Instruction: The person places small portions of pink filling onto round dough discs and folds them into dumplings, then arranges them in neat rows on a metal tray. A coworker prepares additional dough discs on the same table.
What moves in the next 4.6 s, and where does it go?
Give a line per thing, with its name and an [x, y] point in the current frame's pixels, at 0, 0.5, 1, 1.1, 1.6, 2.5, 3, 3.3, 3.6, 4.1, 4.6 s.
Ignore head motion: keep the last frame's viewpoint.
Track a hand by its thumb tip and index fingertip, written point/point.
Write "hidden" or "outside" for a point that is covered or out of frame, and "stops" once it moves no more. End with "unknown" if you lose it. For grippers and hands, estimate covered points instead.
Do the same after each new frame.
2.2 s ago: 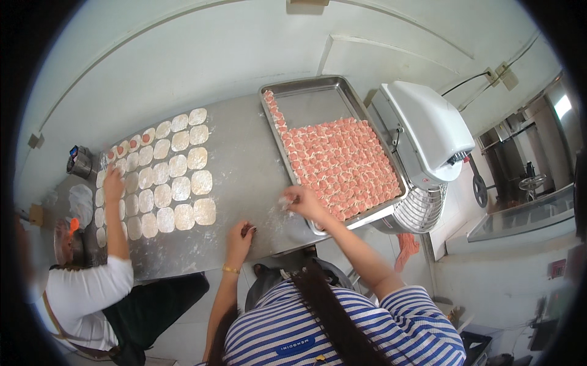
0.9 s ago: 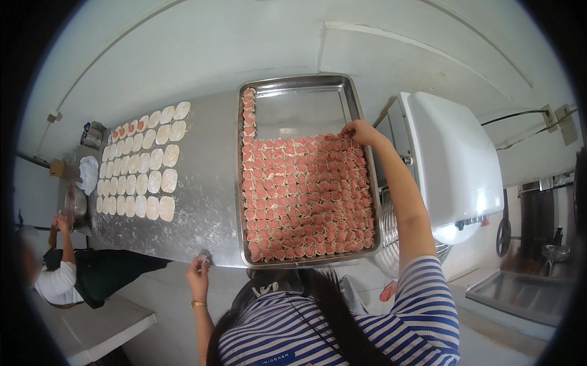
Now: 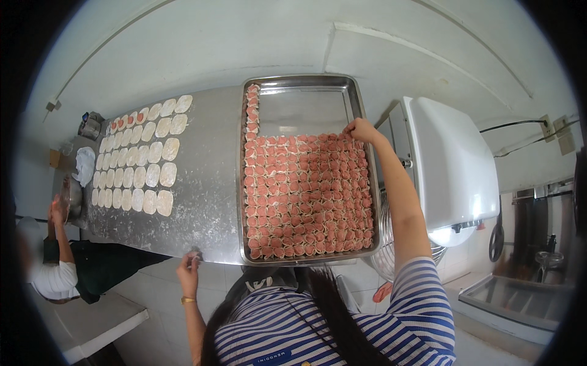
dough disc with pink filling: [115, 125] [115, 125] [115, 125] [115, 125] [115, 125] [159, 152] [199, 196] [206, 196] [210, 198] [218, 219] [217, 220]
left hand: [194, 259]/[195, 255] [194, 259]/[194, 256] [166, 210]/[164, 205] [155, 186]/[153, 182] [116, 136]/[115, 137] [149, 154]/[156, 147] [196, 198]/[202, 190] [199, 198]/[200, 193] [197, 207]/[196, 199] [211, 226]/[209, 219] [212, 223]/[210, 216]
right hand: [352, 137]/[346, 136] [355, 135]/[349, 133] [282, 113]/[273, 107] [256, 127]/[246, 123] [234, 169]/[233, 153] [173, 152]/[174, 151] [211, 200]/[213, 192] [210, 198]/[212, 190] [215, 205]/[215, 197] [222, 221]/[216, 209] [226, 221]/[219, 212]

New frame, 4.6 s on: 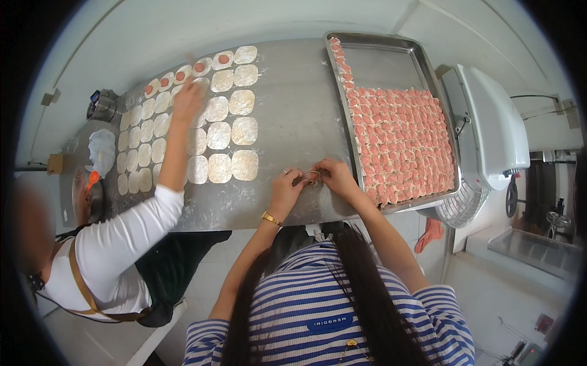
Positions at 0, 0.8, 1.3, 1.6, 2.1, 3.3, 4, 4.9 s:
dough disc with pink filling: [313, 177] [315, 174] [315, 174] [317, 174] [320, 172] [424, 87] [422, 91] [426, 89]
left hand: [304, 181]/[301, 174] [314, 181]/[308, 172] [316, 181]/[311, 170] [316, 182]/[311, 171] [317, 178]/[313, 167] [289, 223]/[287, 218] [305, 224]/[302, 218] [302, 221]/[298, 215]
right hand: [322, 177]/[315, 167] [325, 177]/[320, 168] [326, 175]/[319, 167] [327, 175]/[320, 167] [328, 173]/[324, 164] [422, 84]/[418, 82] [421, 92]/[415, 89] [425, 93]/[419, 91]

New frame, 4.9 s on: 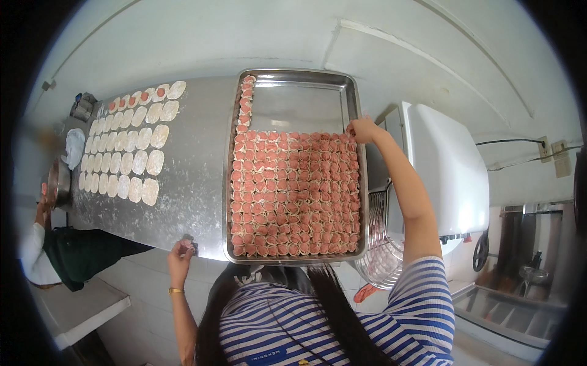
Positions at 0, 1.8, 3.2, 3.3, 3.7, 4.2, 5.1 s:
dough disc with pink filling: [161, 92] [173, 93] [202, 196] [200, 194] [200, 197] [201, 203] [202, 206]
left hand: [191, 250]/[190, 244] [157, 96]/[158, 97] [196, 193]/[198, 192] [195, 193]/[197, 191] [192, 201]/[192, 195] [199, 209]/[199, 199] [205, 214]/[201, 204]
right hand: [355, 138]/[349, 135] [264, 209]/[260, 188] [206, 199]/[209, 193] [205, 199]/[208, 193] [210, 204]/[215, 195] [209, 210]/[210, 199] [211, 209]/[207, 201]

